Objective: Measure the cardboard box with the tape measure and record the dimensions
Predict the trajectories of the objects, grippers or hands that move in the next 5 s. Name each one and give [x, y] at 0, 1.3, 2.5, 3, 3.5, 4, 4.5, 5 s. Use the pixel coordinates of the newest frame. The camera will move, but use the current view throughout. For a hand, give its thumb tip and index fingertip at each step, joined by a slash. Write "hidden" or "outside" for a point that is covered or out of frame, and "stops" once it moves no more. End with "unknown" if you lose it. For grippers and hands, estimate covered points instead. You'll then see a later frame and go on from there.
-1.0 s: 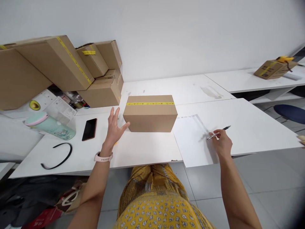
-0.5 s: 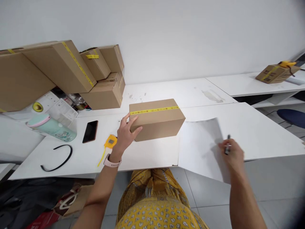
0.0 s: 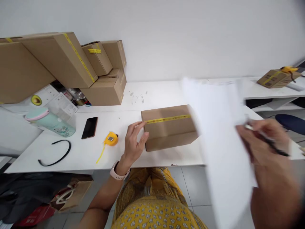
white paper sheets: [222, 146] [176, 139] [179, 145] stops
black and clear pen: [267, 140] [173, 108] [166, 105] stops
left hand: [147, 133]/[146, 123] [168, 149]/[166, 128] [156, 148]/[158, 129] stops
right hand: [228, 127]/[246, 134] [159, 100]/[159, 106] [149, 113]/[153, 115] stops

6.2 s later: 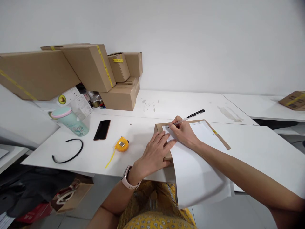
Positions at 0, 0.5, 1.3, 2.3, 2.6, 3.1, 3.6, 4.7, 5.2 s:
black and clear pen: [186, 118] [187, 118] [186, 118] [206, 121] [276, 169] [222, 126] [203, 119] [190, 119] [189, 118]
right hand: [170, 125]/[174, 127] [170, 125]/[174, 127] [171, 126]/[175, 127] [183, 116]/[184, 119] [252, 134]/[245, 132] [176, 123]/[180, 127] [171, 120]/[177, 122] [169, 125]/[173, 126] [169, 126]/[173, 127]

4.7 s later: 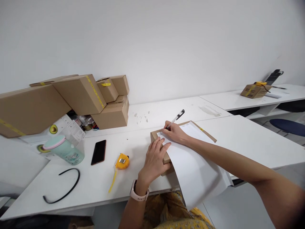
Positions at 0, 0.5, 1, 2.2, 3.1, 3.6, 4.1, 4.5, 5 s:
white paper sheets: [194, 163] [194, 163] [194, 163] [194, 163] [215, 156] [222, 154] stops
black and clear pen: [174, 120] [174, 119] [174, 120] [182, 117] [218, 144] [231, 155] [228, 157] stops
yellow tape measure: [122, 162] [122, 162] [122, 162] [122, 162] [122, 162] [125, 162] [158, 168] [185, 183] [153, 158]
left hand: [167, 162]/[171, 145] [167, 162]/[170, 145] [168, 162]/[171, 145] [167, 162]/[171, 145] [141, 160]/[133, 148] [132, 163]/[123, 156] [157, 169]/[158, 158] [198, 188]/[188, 166] [157, 158]/[153, 148]
right hand: [162, 130]/[166, 131] [163, 131]/[166, 131] [163, 131]/[166, 131] [166, 124]/[169, 126] unknown

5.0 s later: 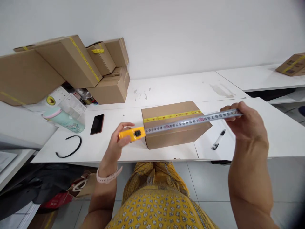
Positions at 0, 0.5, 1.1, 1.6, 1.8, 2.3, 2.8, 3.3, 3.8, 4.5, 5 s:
cardboard box with yellow tape stripe: [174, 124] [171, 123] [160, 132] [160, 136] stops
yellow tape measure: [132, 134] [133, 127] [131, 177] [123, 147] [115, 146] [119, 136] [118, 135] [118, 134] [117, 134] [171, 178] [180, 184]
left hand: [133, 135]/[134, 125] [132, 130]/[134, 115] [132, 190]/[133, 156] [122, 156]/[120, 135] [116, 147]/[116, 135] [117, 136]/[122, 130] [115, 135]/[123, 129] [114, 133]/[124, 128] [114, 134]/[123, 126] [176, 197]/[174, 169] [191, 206]/[179, 177]
right hand: [234, 102]/[234, 118] [211, 113]/[200, 112] [200, 165]/[203, 176] unknown

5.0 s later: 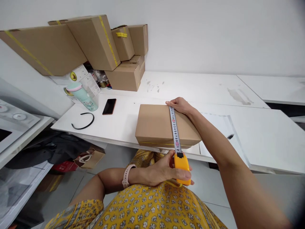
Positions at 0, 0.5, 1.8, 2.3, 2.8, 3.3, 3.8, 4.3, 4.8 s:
cardboard box with yellow tape stripe: [166, 126] [166, 126] [166, 117] [163, 102] [163, 102] [163, 102] [162, 110] [160, 116] [160, 116]
yellow tape measure: [182, 168] [179, 168] [127, 117] [157, 156] [159, 156] [157, 156] [142, 157] [149, 159] [151, 155]
left hand: [194, 178]/[183, 160] [191, 177]/[182, 161] [132, 121]/[130, 109] [159, 170]/[163, 148] [160, 171]/[165, 150] [158, 170]/[163, 151] [138, 174]/[152, 145] [148, 176]/[155, 152] [149, 172]/[158, 143]
right hand: [165, 103]/[177, 107] [165, 103]/[176, 109] [191, 108]/[192, 106] [183, 101]/[180, 102] [182, 98]/[173, 90] [181, 98]/[171, 93] [172, 105]/[173, 95] [182, 130]/[182, 117] [207, 125]/[201, 123]

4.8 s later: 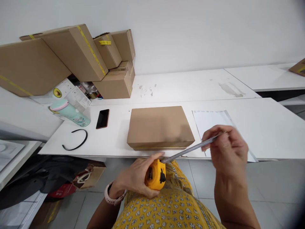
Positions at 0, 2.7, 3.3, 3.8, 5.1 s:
cardboard box with yellow tape stripe: [160, 128] [170, 131] stops
white paper sheets: [219, 132] [199, 112] [185, 147] [181, 136] [185, 142]
black and clear pen: hidden [263, 134] [231, 150] [190, 110] [181, 105]
yellow tape measure: [156, 174] [127, 132] stops
left hand: [158, 195]/[162, 156] [142, 133]/[144, 120] [170, 157]/[167, 126] [170, 149]/[171, 129] [174, 139]/[167, 124]
right hand: [214, 135]/[207, 133] [224, 127]/[240, 132] [214, 146]/[218, 150] [180, 98]/[169, 104] [161, 110]/[166, 112]

